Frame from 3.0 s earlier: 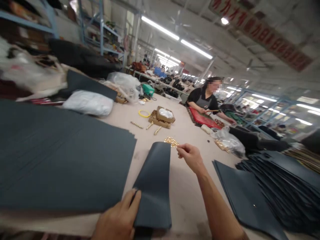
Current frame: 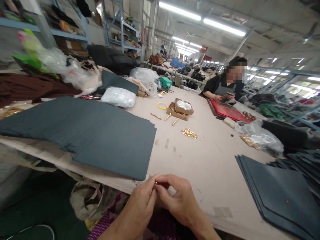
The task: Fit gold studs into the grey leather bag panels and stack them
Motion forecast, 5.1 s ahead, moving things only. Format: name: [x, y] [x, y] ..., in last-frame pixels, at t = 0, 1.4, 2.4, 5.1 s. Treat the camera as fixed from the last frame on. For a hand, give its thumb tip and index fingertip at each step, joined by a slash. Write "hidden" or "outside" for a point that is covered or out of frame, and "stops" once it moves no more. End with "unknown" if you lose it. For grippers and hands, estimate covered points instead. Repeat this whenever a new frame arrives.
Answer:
grey leather panel: [120, 145] [120, 145] [131, 173] [163, 164]
handful of gold studs: [154, 185] hidden [105, 194] hidden
left hand: [157, 188]/[167, 178] [120, 183]/[130, 171] [122, 184]/[122, 177] unknown
right hand: [161, 189]/[154, 185] [125, 181]/[117, 184] [139, 169]/[137, 170] [180, 148]/[178, 146]

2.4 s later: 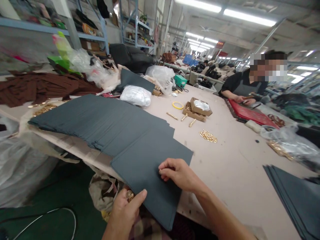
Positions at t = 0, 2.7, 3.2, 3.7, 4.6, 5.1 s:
grey leather panel: [150, 173] [183, 166] [185, 168] [188, 170] stops
right hand: [161, 172]/[159, 173] [200, 152]/[197, 149] [208, 141]/[209, 141] [212, 141]/[208, 143] [177, 172]/[171, 175] [173, 173]/[173, 175]

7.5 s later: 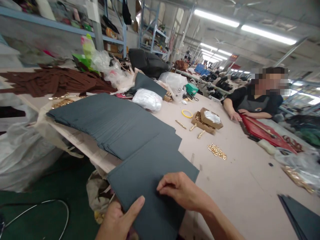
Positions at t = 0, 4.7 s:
grey leather panel: [153, 185] outside
right hand: [163, 190]/[158, 193] outside

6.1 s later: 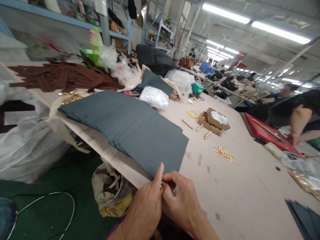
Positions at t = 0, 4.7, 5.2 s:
grey leather panel: [158, 147] [216, 173] [238, 186]
right hand: [167, 186]/[160, 186] [190, 194]/[194, 191] [228, 205]/[233, 182]

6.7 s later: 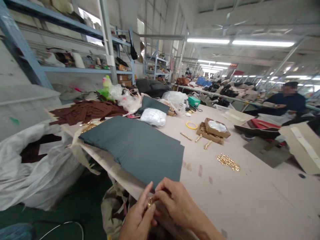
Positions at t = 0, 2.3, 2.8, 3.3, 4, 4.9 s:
grey leather panel: [156, 155] [202, 201] [204, 205] [207, 208] [211, 210] [206, 207]
right hand: [160, 195]/[155, 199] [197, 191]/[198, 194] [238, 169]/[235, 170] [235, 168]/[234, 166] [195, 202]/[191, 204] [190, 201]/[193, 203]

